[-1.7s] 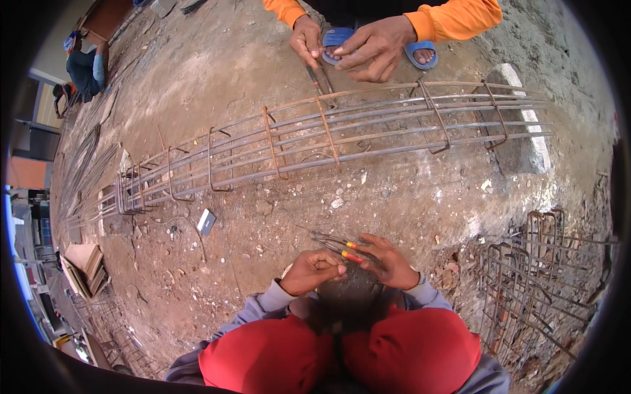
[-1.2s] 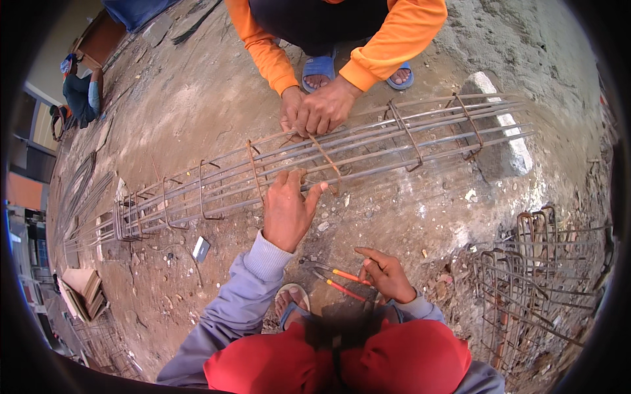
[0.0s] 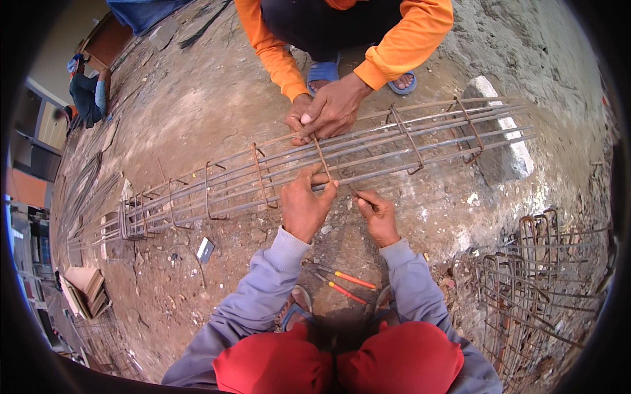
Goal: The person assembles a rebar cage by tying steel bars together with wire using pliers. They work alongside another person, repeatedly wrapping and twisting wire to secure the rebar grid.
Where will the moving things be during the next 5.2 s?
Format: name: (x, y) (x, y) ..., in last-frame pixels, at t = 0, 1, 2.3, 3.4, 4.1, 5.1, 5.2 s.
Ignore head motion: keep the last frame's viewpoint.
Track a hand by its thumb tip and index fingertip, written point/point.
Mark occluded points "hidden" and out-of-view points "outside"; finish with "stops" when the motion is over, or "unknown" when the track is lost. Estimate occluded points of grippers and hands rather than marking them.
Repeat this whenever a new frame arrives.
thin tie wire: (352, 190) (332, 188) (327, 195) (325, 193) (324, 182) (338, 205) (339, 207)
left hand: (332, 182)/(321, 167) (328, 183)/(318, 170) (312, 194)/(321, 194) (316, 189)/(313, 179) (320, 179)/(317, 175) (332, 194)/(334, 194) (331, 195)/(334, 195)
right hand: (357, 202)/(352, 194) (326, 192)/(324, 186) (329, 187)/(328, 188) (329, 185)/(327, 186) (327, 185)/(324, 186) (345, 219)/(336, 207) (347, 217)/(338, 207)

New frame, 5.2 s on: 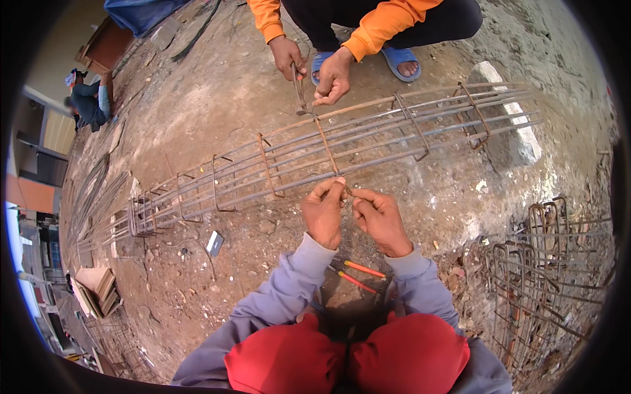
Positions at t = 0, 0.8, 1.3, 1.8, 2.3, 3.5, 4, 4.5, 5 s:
pliers with red and yellow handles: (344, 268) (344, 268) (345, 264) (367, 258) (367, 221) (361, 227) (374, 227) stops
thin tie wire: (347, 191) (335, 181) (337, 189) (339, 196) (346, 208) (354, 204) (360, 204) (360, 203) (355, 206)
left hand: (339, 178)/(342, 179) (325, 178)/(338, 174) (330, 176)/(342, 178) (337, 181)/(339, 179) (342, 181)/(345, 181) (357, 182)/(368, 195) (378, 186)/(377, 200) (385, 193)/(383, 203) (366, 195)/(375, 202)
right hand: (356, 200)/(346, 191) (333, 209)/(331, 186) (352, 265)/(352, 246) (364, 260)/(363, 246) (366, 231)/(365, 212) (367, 258)/(375, 233) (378, 264)/(388, 251) (375, 265)/(393, 251) (369, 273)/(383, 258)

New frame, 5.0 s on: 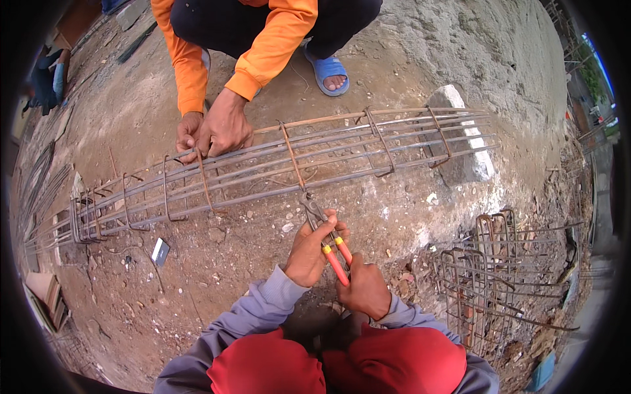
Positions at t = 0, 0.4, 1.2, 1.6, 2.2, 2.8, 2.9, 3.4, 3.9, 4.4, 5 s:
pliers with red and yellow handles: (331, 242) (322, 249) (333, 239) (353, 251) (314, 241) (314, 243) (320, 242) (331, 243) (297, 262) (280, 255) (287, 249)
thin tie wire: (315, 222) (316, 227) (313, 224) (322, 230) (298, 204) (296, 205) (297, 205) (282, 231) (258, 283) (203, 316) (148, 336)
left hand: (328, 210)/(335, 217) (307, 217)/(326, 220) (324, 238)/(333, 210) (345, 233)/(347, 220) (294, 188)/(299, 187) (292, 188)/(296, 193) (292, 187)/(296, 192) (266, 220)/(285, 222) (235, 264)/(248, 258) (208, 323)/(194, 323) (149, 338)/(145, 333)
right hand: (329, 287)/(341, 271) (317, 294)/(318, 286) (327, 269)/(333, 253) (342, 271)/(341, 258) (310, 263)/(324, 231) (306, 266)/(318, 234) (306, 265)/(317, 233) (328, 267)/(338, 239) (272, 291)/(266, 283) (280, 261)/(273, 244) (297, 254)/(290, 237)

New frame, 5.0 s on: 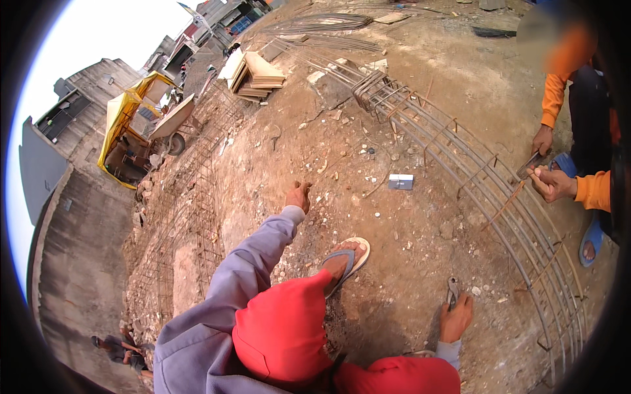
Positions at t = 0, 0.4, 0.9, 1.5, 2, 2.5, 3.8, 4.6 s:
pliers with red and yellow handles: (453, 297) (453, 302) (454, 307) (451, 316) stops
thin tie wire: (308, 189) (304, 179) (403, 150) (426, 143) (388, 183) (381, 187) (483, 237) (467, 253)
left hand: (307, 191)/(310, 185) (302, 183)/(305, 175) (414, 151)/(418, 136) (432, 151)/(438, 133) (396, 154)/(401, 158) (391, 167)/(384, 166) (488, 231)/(495, 221) (497, 233)/(496, 230)
right hand: (449, 308)/(463, 295) (445, 310)/(460, 299) (448, 311)/(467, 303) (388, 260)/(387, 257) (372, 212)/(364, 204) (379, 210)/(379, 196) (488, 237)/(489, 230) (488, 233)/(491, 230)

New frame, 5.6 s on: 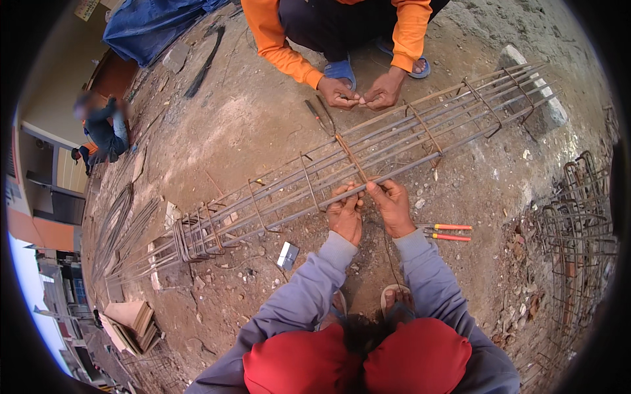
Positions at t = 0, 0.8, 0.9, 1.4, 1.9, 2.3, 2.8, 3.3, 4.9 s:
thin tie wire: (380, 225) (380, 228) (379, 228) (382, 228) (380, 224) (381, 226) (381, 227) (377, 221) (380, 242)
left hand: (354, 193)/(350, 185) (355, 188)/(352, 181) (355, 186)/(354, 180) (355, 193)/(344, 187) (358, 169)/(351, 175) (364, 195)/(356, 185) (361, 183)/(357, 179) (368, 200)/(367, 200) (370, 200)/(375, 195)
right hand: (369, 185)/(366, 183) (368, 185)/(365, 182) (368, 184)/(365, 181) (365, 186)/(362, 184) (363, 184)/(360, 182) (365, 186)/(361, 182) (365, 184)/(361, 181) (372, 203)/(368, 192) (441, 242)/(440, 224)

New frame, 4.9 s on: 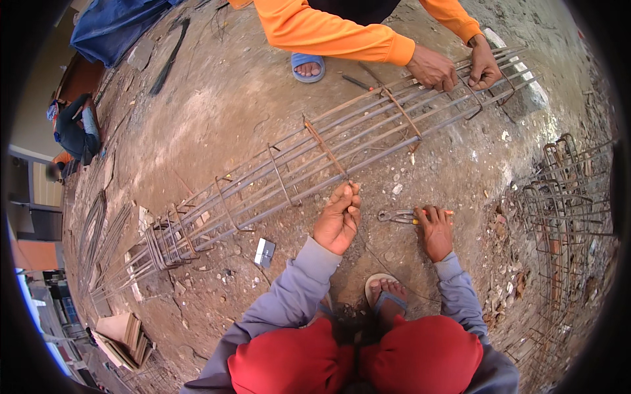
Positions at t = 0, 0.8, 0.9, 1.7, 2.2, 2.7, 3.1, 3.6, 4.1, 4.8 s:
pliers with red and yellow handles: (413, 217) (388, 223) (389, 223) (367, 214) (372, 227) (386, 216) (376, 223) (375, 222) (366, 228) (389, 222)
thin tie wire: (359, 232) (359, 233) (359, 233) (355, 205) (355, 207) (341, 191) (343, 191) (339, 194) (335, 195) (361, 230)
left hand: (345, 189)/(350, 184) (346, 195)/(348, 195) (346, 194)/(350, 196) (377, 190)/(368, 195) (340, 192)/(363, 192) (332, 178)/(340, 176) (335, 181)/(339, 169) (334, 183)/(338, 170) (333, 184)/(336, 171) (333, 196)/(342, 194)
right hand: (422, 227)/(419, 208) (391, 245)/(383, 220) (395, 245)/(386, 219) (372, 239)/(374, 226) (372, 250)/(373, 234) (375, 242)/(379, 233) (368, 248)/(370, 236) (369, 249)/(369, 236) (368, 249)/(366, 236) (384, 247)/(383, 233)

